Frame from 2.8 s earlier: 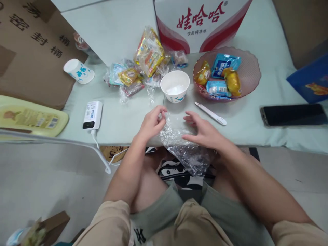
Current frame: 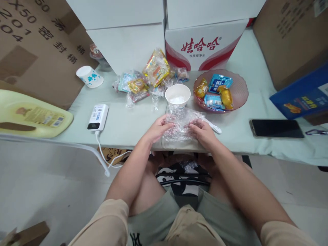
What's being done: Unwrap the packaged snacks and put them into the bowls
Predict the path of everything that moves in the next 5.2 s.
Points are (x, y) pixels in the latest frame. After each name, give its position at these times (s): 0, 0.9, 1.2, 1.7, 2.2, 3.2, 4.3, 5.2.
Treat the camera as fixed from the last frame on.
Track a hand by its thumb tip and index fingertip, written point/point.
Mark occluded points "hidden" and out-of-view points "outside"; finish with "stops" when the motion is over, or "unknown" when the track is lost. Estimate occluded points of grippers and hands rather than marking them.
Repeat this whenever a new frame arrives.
clear plastic wrap: (180, 127) (184, 124) (185, 123) (188, 120) (188, 127) hidden hidden hidden
white and maroon snack packet: (158, 91) (158, 91) (158, 91) (158, 91) (158, 91) (154, 93) (148, 111) (146, 127)
clear plastic wrap: hidden hidden hidden hidden hidden hidden (145, 114) (148, 142)
left hand: (177, 126)/(175, 121) (175, 125)/(169, 112) (176, 122)/(168, 113) (188, 122)/(187, 117) (188, 126)/(186, 121) (181, 127)/(181, 129) (188, 156)/(188, 158) (187, 164)/(190, 166)
right hand: (188, 125)/(191, 123) (194, 123)/(199, 117) (194, 122)/(198, 122) (190, 126)/(191, 123) (191, 129)/(195, 120) (161, 99)/(155, 95) (150, 112)/(150, 112) (159, 124)/(149, 120)

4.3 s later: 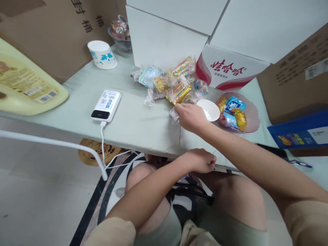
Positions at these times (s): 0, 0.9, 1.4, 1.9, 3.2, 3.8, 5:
white and maroon snack packet: (175, 113) (175, 130) (176, 127) (178, 121) (222, 133) (221, 134) (207, 131)
clear plastic wrap: (175, 115) (175, 146) (180, 138) (179, 132) (228, 132) (228, 134) (214, 133)
white utility knife: (222, 138) (222, 138) (222, 138) (222, 138) (222, 138) hidden (219, 132)
left hand: (211, 167)/(210, 169) (212, 176)/(211, 179) (213, 182)/(212, 184) (213, 180)/(212, 183) (226, 140)/(217, 127) (220, 143)/(214, 123) (207, 135)/(204, 129)
right hand: (179, 115)/(176, 114) (191, 129)/(182, 123) (177, 128)/(176, 129) (176, 128)/(177, 113) (227, 135)/(224, 139) (226, 140)/(225, 132) (223, 139)/(222, 134)

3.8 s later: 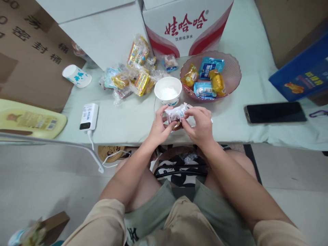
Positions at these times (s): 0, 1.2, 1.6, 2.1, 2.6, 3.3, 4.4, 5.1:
white and maroon snack packet: (176, 115) (168, 114) (168, 116) (149, 107) (168, 119) (168, 117) (172, 123) (196, 114)
clear plastic wrap: (178, 113) (172, 115) (169, 115) (150, 106) (167, 118) (161, 114) (154, 125) (169, 128)
white utility knife: hidden (192, 109) (182, 115) (171, 123) (186, 112) (177, 114) stops
left hand: (177, 124)/(169, 105) (167, 119)/(165, 113) (169, 123)/(165, 113) (147, 110)/(138, 107) (166, 120)/(160, 116) (150, 116)/(159, 116) (141, 107)/(141, 111) (144, 108)/(140, 111)
right hand: (182, 119)/(178, 111) (196, 116)/(196, 110) (187, 123)/(184, 127) (179, 127)/(179, 136) (191, 116)/(190, 116) (173, 127)/(172, 111) (179, 136)/(184, 141) (196, 124)/(192, 101)

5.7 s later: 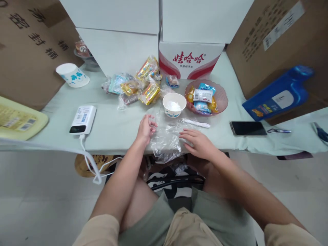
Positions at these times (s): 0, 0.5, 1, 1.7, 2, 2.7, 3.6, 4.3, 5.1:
clear plastic wrap: (167, 141) (174, 137) (173, 140) (169, 136) (166, 138) (165, 138) (175, 141) (169, 137) (167, 130)
left hand: (149, 114)/(153, 117) (164, 123)/(160, 125) (155, 119)/(152, 121) (159, 124)/(156, 119) (155, 126)/(151, 126) (152, 128)/(150, 114) (162, 123)/(159, 119) (158, 125)/(160, 124) (157, 113)/(157, 118)
right hand: (184, 145)/(178, 140) (199, 127)/(196, 119) (200, 133)/(195, 129) (193, 139)/(190, 140) (192, 143)/(188, 144) (192, 157)/(186, 153) (178, 131)/(180, 132) (168, 150)/(165, 139) (164, 152)/(160, 140)

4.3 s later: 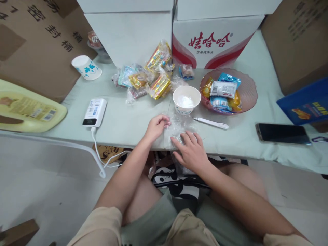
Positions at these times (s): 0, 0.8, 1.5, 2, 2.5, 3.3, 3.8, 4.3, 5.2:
clear plastic wrap: (177, 135) (175, 128) (175, 143) (178, 139) (180, 136) (179, 132) (184, 137) (178, 136) (180, 128)
left hand: (166, 122)/(168, 122) (164, 110)/(165, 115) (172, 123)/(169, 122) (177, 120)/(169, 112) (175, 126)/(172, 119) (173, 121)/(172, 117) (173, 123)/(171, 123) (168, 127)/(171, 125) (179, 124)/(176, 123)
right hand: (175, 150)/(172, 138) (171, 154)/(166, 139) (190, 136)/(194, 116) (196, 122)/(200, 111) (189, 126)/(192, 124) (191, 126)/(190, 117) (205, 126)/(203, 116) (185, 149)/(182, 150) (189, 128)/(190, 126)

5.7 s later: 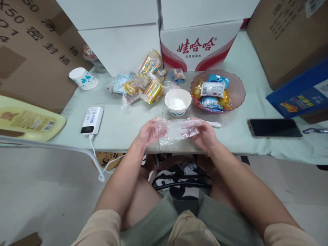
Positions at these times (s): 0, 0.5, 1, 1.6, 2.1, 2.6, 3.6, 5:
clear plastic wrap: (177, 131) (180, 122) (178, 127) (170, 102) hidden hidden hidden hidden
white utility knife: (211, 124) (211, 124) (211, 124) (211, 124) (211, 124) (211, 124) (211, 124) (196, 123)
plastic-wrapped yellow snack packet: (152, 90) (152, 90) (152, 90) (152, 90) (152, 90) (151, 92) (179, 136) (161, 120)
left hand: (160, 123)/(164, 125) (162, 123)/(157, 121) (178, 127)/(180, 127) (169, 124)/(169, 127) (168, 126)/(167, 131) (169, 131)/(172, 133) (182, 152)/(181, 123) (161, 124)/(163, 122)
right hand: (193, 120)/(190, 124) (187, 126)/(192, 125) (182, 130)/(185, 125) (175, 105)/(175, 105) (150, 97)/(153, 73) (145, 98)/(148, 83) (182, 142)/(177, 129) (201, 127)/(198, 123)

